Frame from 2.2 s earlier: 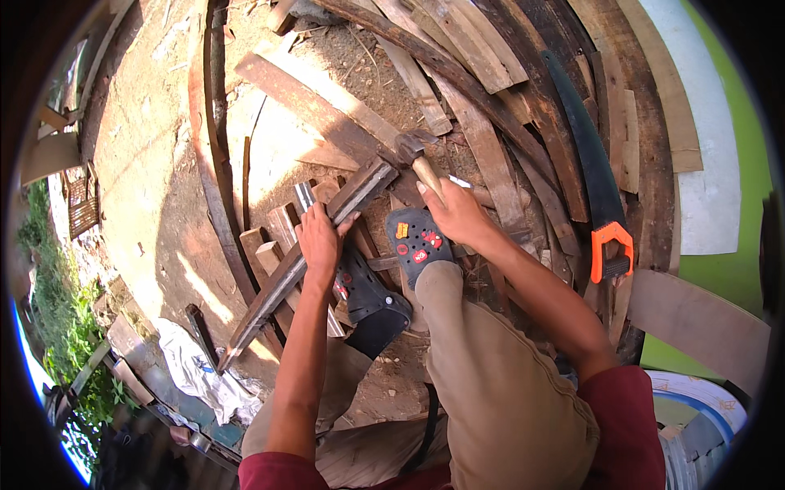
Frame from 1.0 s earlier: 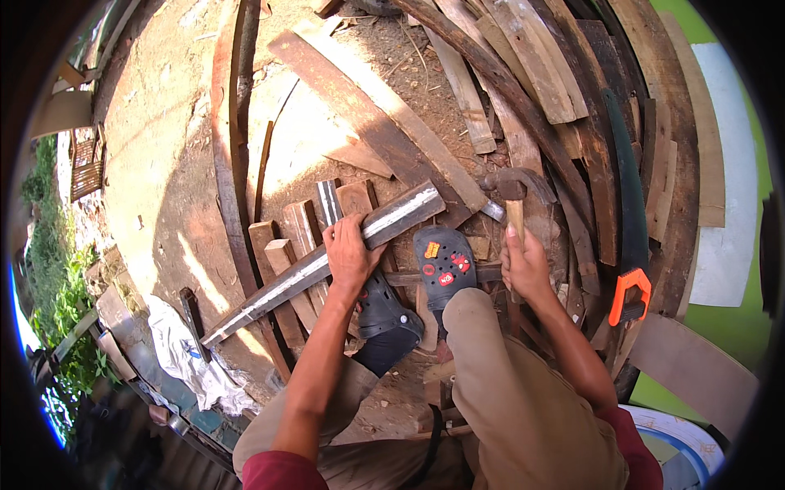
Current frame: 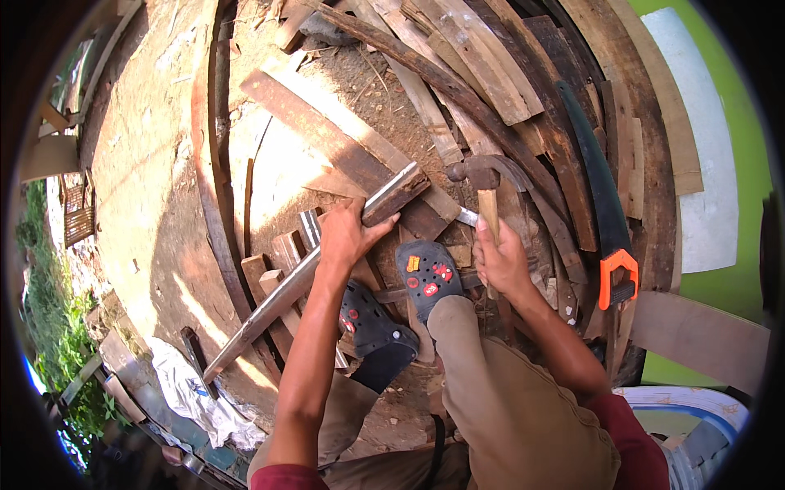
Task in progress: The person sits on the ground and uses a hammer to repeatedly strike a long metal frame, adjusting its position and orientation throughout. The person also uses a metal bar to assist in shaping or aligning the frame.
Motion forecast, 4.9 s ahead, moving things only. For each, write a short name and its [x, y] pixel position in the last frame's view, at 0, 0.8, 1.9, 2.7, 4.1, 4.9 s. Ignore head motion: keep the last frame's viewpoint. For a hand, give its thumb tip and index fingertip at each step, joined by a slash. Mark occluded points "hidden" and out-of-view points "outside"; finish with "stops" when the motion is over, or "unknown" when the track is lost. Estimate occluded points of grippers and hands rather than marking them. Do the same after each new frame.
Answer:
claw hammer with wooden handle: [487, 201] [495, 186] [491, 181] [492, 177] [505, 167] [494, 175]
left hand: [392, 218]/[366, 197] [404, 205]/[371, 198] stops
right hand: [479, 221]/[478, 239] [497, 205]/[488, 229] [501, 191]/[483, 216] [495, 188]/[481, 219] [511, 180]/[498, 209] [500, 183]/[482, 210]

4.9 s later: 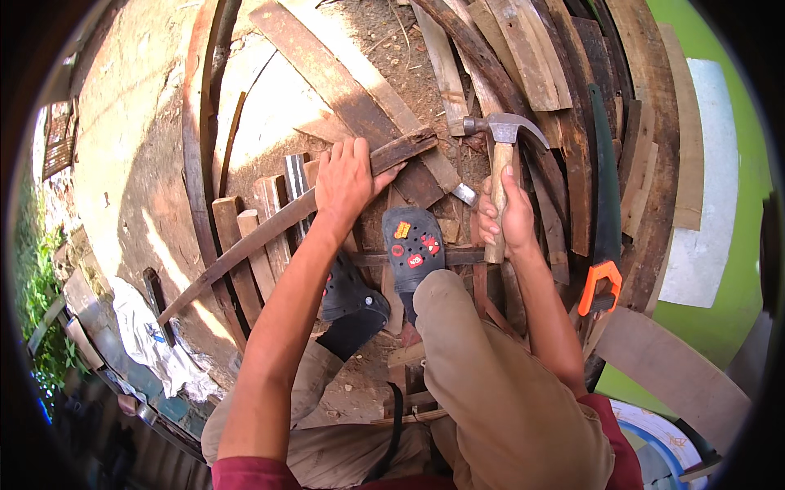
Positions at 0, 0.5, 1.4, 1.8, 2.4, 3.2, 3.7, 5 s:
claw hammer with wooden handle: [503, 157] [497, 148] [487, 172] [491, 174] [485, 136] [494, 110] [484, 158] [522, 161]
long wooden beam with a gray, white-striped side: [294, 214] [293, 216] [305, 220] [293, 211] [297, 206] [304, 209] [305, 202] [294, 202]
left hand: [394, 170]/[362, 154] [394, 172]/[364, 154] [388, 195]/[361, 165] [386, 184]/[350, 152] [381, 165]/[343, 143] [380, 172]/[347, 156] [375, 181]/[338, 166] [397, 159]/[366, 146]
right hand: [508, 167]/[483, 189] [506, 156]/[488, 185] [499, 181]/[481, 209] [499, 186]/[482, 215] [487, 154]/[476, 183] [484, 128]/[476, 162] [485, 173]/[476, 202] [509, 190]/[496, 198]

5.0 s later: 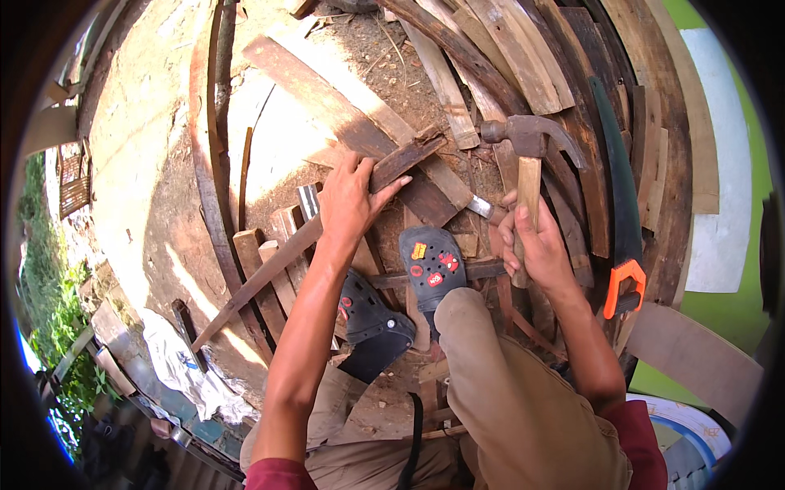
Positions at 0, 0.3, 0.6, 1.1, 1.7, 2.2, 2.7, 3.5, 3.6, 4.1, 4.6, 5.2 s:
claw hammer with wooden handle: [529, 169] [528, 125] [520, 125] [526, 129] [471, 182] [417, 204] [444, 220] [446, 209] [445, 209] [444, 210] [487, 225] [499, 212]
long wooden beam with a gray, white-striped side: [309, 234] [313, 229] [310, 230] [309, 235] [302, 241] [311, 241] [318, 241] stops
left hand: [405, 181]/[373, 171] [411, 173]/[377, 160] [409, 172]/[377, 160] [409, 172]/[377, 160] [397, 169]/[379, 149] [366, 225]/[334, 200] [375, 229]/[337, 204] [361, 237]/[325, 208] [350, 245]/[314, 223] [348, 244]/[314, 233] [351, 253]/[316, 236] [346, 251]/[316, 234]
right hand: [518, 202]/[507, 210] [535, 155]/[503, 170] [533, 145]/[511, 171] [533, 153]/[507, 176] [492, 204]/[467, 230] [443, 202]/[434, 236] [471, 216]/[466, 252] [465, 235]/[452, 250] [462, 235]/[452, 249] [456, 238]/[455, 252] [521, 248]/[534, 255] [533, 232]/[555, 235]

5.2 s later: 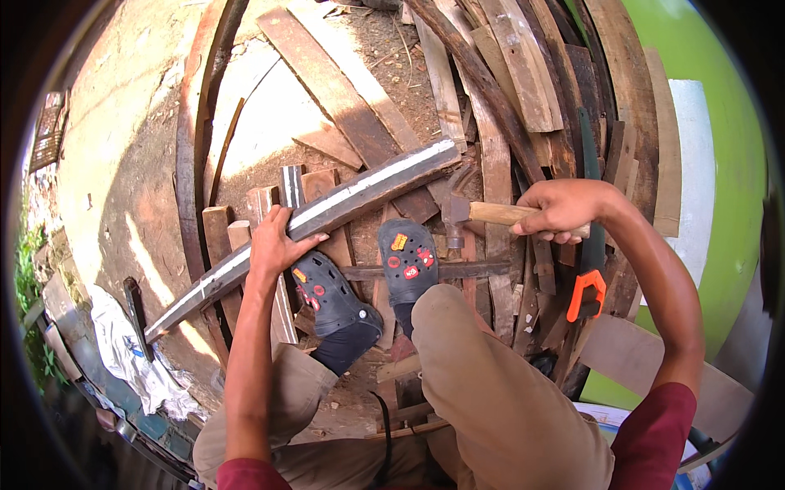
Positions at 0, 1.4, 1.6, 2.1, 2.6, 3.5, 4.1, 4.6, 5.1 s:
claw hammer with wooden handle: [486, 212] [442, 213] [442, 214] [440, 226] [438, 221] [442, 216] [387, 273] [494, 175] [500, 166]
left hand: [321, 238]/[292, 218] [330, 233]/[297, 219] [317, 220]/[299, 217] [307, 218]/[298, 217] [295, 215]/[290, 221] [288, 204]/[282, 221] [286, 201]/[278, 219] [288, 192]/[277, 214] [289, 192]/[277, 214]
right hand: [516, 233]/[534, 238] [454, 255]/[461, 260] [451, 255]/[456, 261] [443, 264]/[447, 271] [433, 244]/[443, 259] [443, 251]/[442, 249] [415, 312]/[416, 307] [486, 214]/[484, 200] [486, 209]/[486, 203]

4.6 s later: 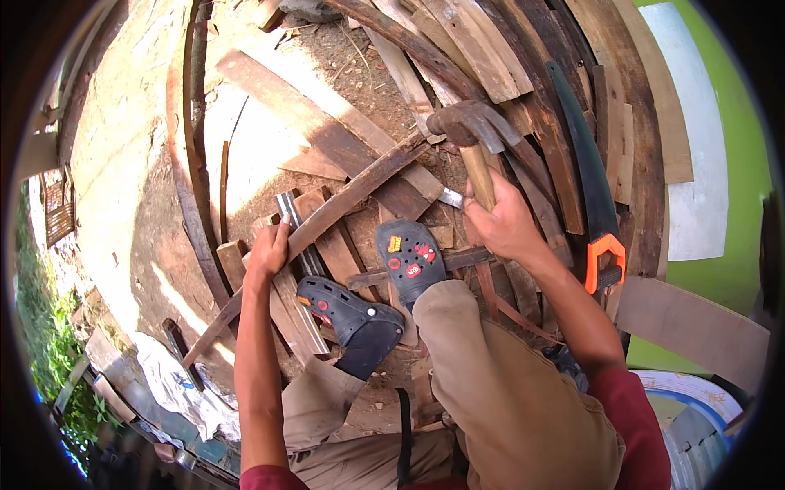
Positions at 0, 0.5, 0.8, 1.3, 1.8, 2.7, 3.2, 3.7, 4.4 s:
claw hammer with wooden handle: [472, 157] [480, 146] [465, 153] [409, 239] [397, 249] [446, 187] [484, 151] [448, 200] [515, 207]
long wooden beam with a gray, white-striped side: [297, 241] [297, 241] [298, 240] [295, 244] [296, 244] [297, 242] [306, 238] [306, 239] [293, 270]
left hand: [287, 217]/[285, 238] [288, 216]/[285, 238] [287, 216]/[284, 240] [289, 216]/[287, 238] [290, 217]/[289, 239] [297, 212]/[297, 232] [302, 208]/[302, 225] [306, 204]/[306, 225] [273, 251]/[275, 255]
right hand: [472, 200]/[469, 184] [474, 193]/[474, 187] [467, 193]/[468, 187] [444, 231]/[446, 209] [432, 261]/[429, 234] [461, 216]/[462, 195] [493, 192]/[495, 173] [469, 219]/[467, 191] [507, 227]/[507, 220]

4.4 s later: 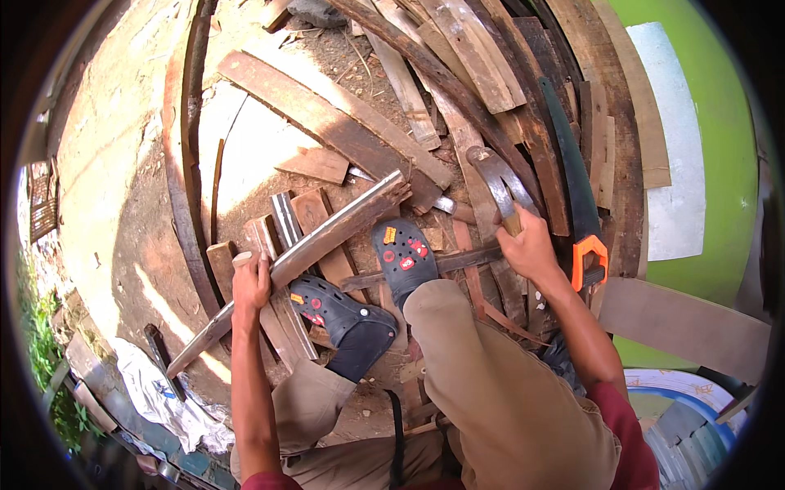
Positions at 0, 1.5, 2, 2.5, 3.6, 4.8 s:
claw hammer with wooden handle: [507, 207] [423, 180] [455, 190] [454, 209] [481, 200] [473, 133]
long wooden beam with a gray, white-striped side: [285, 268] [272, 263] [272, 261] [263, 243] [284, 261] [291, 258]
left hand: [265, 248]/[266, 253] [325, 231]/[302, 214] [324, 231]/[302, 217] [301, 227]/[282, 225] [343, 225]/[319, 202] [338, 236]/[313, 208]
right hand: [500, 226]/[499, 220] [428, 204]/[429, 197] [448, 216]/[446, 212] [452, 235]/[450, 231] [471, 233]/[471, 228] [458, 184]/[458, 182]

